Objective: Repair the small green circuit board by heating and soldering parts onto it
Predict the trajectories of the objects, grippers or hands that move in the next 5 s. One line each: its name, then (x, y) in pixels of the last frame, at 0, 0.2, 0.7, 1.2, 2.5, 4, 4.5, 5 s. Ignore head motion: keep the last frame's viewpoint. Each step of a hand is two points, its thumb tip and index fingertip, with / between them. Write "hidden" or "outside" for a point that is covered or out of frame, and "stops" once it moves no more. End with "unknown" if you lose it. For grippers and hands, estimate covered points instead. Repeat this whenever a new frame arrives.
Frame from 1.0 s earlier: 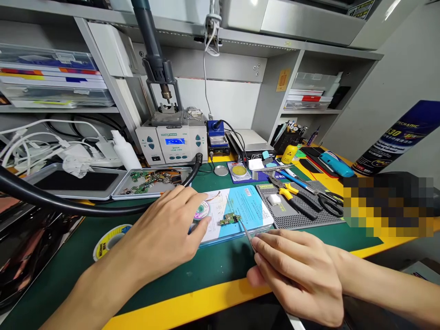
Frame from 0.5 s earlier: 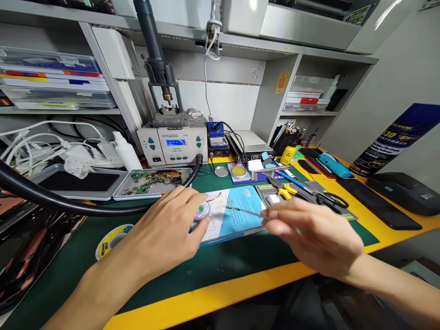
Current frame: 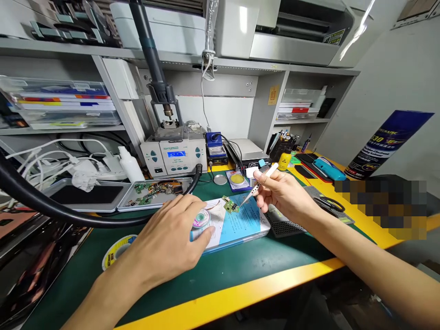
small green circuit board: (230, 205) (229, 218) (229, 218) (229, 218) (229, 218) (226, 223) stops
metal tweezers: (259, 185) (259, 186) (257, 194) (260, 193) (257, 190) (263, 200) (264, 200) (262, 202)
right hand: (253, 170)/(260, 190) (253, 172)/(257, 194) (248, 181)/(258, 199) (247, 191)/(257, 206) (244, 191)/(253, 207) (251, 208)/(254, 212) (252, 202)/(264, 216) (249, 205)/(261, 219)

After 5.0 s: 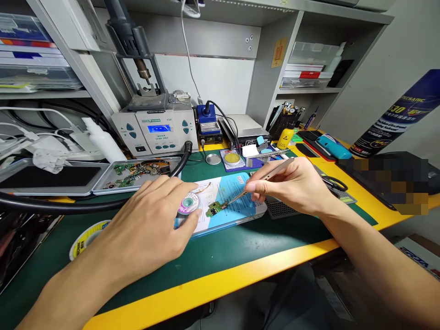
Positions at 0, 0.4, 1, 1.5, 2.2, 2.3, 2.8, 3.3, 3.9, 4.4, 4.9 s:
small green circuit board: (215, 208) (213, 209) (211, 207) (207, 206) (203, 197) (202, 194) (203, 194) (202, 195) (200, 194) (198, 196) (200, 198)
metal tweezers: (258, 182) (262, 186) (261, 186) (263, 200) (264, 195) (261, 204) (253, 234) (251, 237) (252, 236) (250, 237) (251, 239)
left hand: (198, 208)/(199, 190) (197, 207)/(199, 190) (195, 208)/(199, 192) (193, 207)/(198, 193) (193, 207)/(199, 192) (190, 205)/(199, 193) (184, 204)/(195, 190) (189, 204)/(196, 190) (188, 206)/(193, 192) (186, 200)/(199, 195) (185, 200)/(195, 204)
right hand: (243, 186)/(256, 201) (246, 196)/(248, 194) (245, 196)/(245, 194) (248, 211)/(242, 209) (250, 202)/(248, 203) (250, 210)/(243, 210) (269, 250)/(235, 237) (259, 250)/(234, 238) (259, 249)/(232, 236) (271, 251)/(233, 238) (265, 249)/(236, 235)

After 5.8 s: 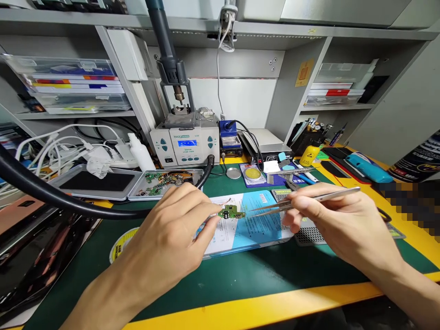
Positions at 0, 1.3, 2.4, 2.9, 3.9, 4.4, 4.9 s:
small green circuit board: (231, 212) (238, 222) (243, 225) (248, 223) (248, 226) (250, 228) (247, 225)
metal tweezers: (301, 203) (313, 221) (320, 226) (326, 222) (319, 211) (315, 211) (303, 205)
left hand: (213, 215)/(220, 219) (221, 226)/(229, 231) (222, 223)/(234, 238) (220, 226)/(234, 237) (226, 230)/(241, 244) (229, 230)/(242, 242) (226, 228)/(236, 238)
right hand: (290, 200)/(289, 211) (288, 229)/(294, 226) (289, 233)/(296, 223) (294, 230)/(304, 221) (307, 211)/(308, 208) (305, 211)/(309, 226) (304, 195)/(297, 207)

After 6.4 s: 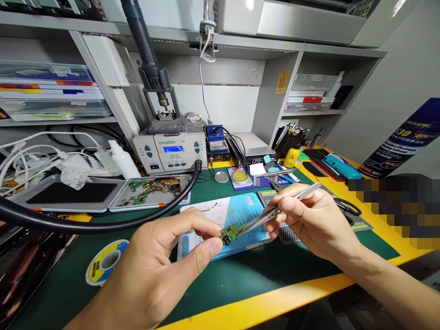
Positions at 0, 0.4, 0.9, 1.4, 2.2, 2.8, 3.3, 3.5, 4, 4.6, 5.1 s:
small green circuit board: (231, 233) (229, 230) (227, 228) (226, 228) (226, 228) (229, 230) (229, 230) (228, 229) (224, 224) stops
metal tweezers: (279, 209) (285, 206) (284, 207) (283, 207) (282, 207) (280, 208) (278, 207) (280, 202) (285, 206) (288, 210) (289, 209)
left hand: (211, 239)/(220, 243) (214, 235)/(217, 239) (214, 233)/(214, 236) (214, 232)/(214, 235) (214, 233)/(215, 237) (215, 237)/(215, 241) (229, 238)/(222, 228) (225, 236)/(218, 232) (214, 229)/(215, 235) (215, 230)/(214, 237) (218, 229)/(218, 236)
right hand: (279, 200)/(278, 218) (281, 200)/(278, 207) (281, 201)/(278, 206) (280, 199)/(275, 206) (278, 199)/(273, 210) (277, 200)/(274, 217) (275, 194)/(272, 206) (278, 191)/(273, 201) (282, 201)/(279, 203) (281, 209)/(280, 208) (285, 205)/(282, 203)

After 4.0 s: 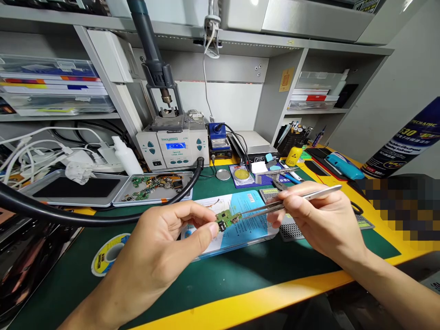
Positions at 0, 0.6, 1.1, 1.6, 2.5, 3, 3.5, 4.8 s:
small green circuit board: (226, 219) (226, 220) (227, 219) (226, 218) (233, 221) (235, 221) (236, 222) (218, 198)
metal tweezers: (288, 202) (291, 205) (291, 204) (290, 199) (297, 209) (298, 208) (301, 206) (264, 194)
left hand: (217, 223)/(217, 229) (218, 224)/(217, 232) (221, 223)/(220, 231) (215, 224)/(217, 230) (208, 234)/(220, 236) (209, 233)/(226, 240) (211, 229)/(229, 240) (213, 214)/(205, 208)
right hand: (285, 197)/(282, 199) (284, 204)/(283, 203) (287, 201)/(285, 199) (291, 190)/(284, 195) (291, 206)/(288, 205) (291, 207)/(288, 205) (290, 202)/(288, 204) (259, 178)/(250, 199)

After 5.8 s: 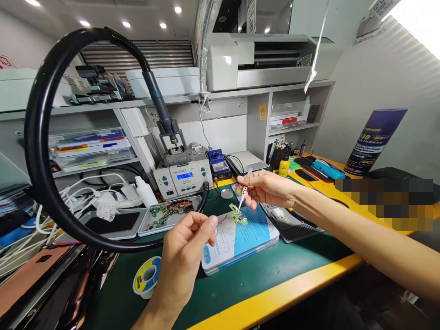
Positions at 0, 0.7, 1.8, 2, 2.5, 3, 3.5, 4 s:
small green circuit board: (237, 215) (262, 243) (247, 231) (245, 231) (246, 221) stops
metal tweezers: (244, 191) (252, 206) (247, 198) (246, 199) (251, 191) (250, 192) (251, 192) (253, 187)
left hand: (215, 215)/(211, 234) (230, 236)/(233, 241) (222, 227)/(220, 235) (221, 228)/(220, 235) (220, 225)/(219, 230) (215, 221)/(214, 223) (216, 221)/(215, 222) (212, 220)/(214, 220)
right hand: (234, 179)/(243, 192) (241, 198)/(252, 210) (237, 197)/(246, 204) (237, 198)/(242, 204) (241, 189)/(247, 199) (240, 196)/(245, 200) (241, 192)/(248, 205) (242, 184)/(249, 195)

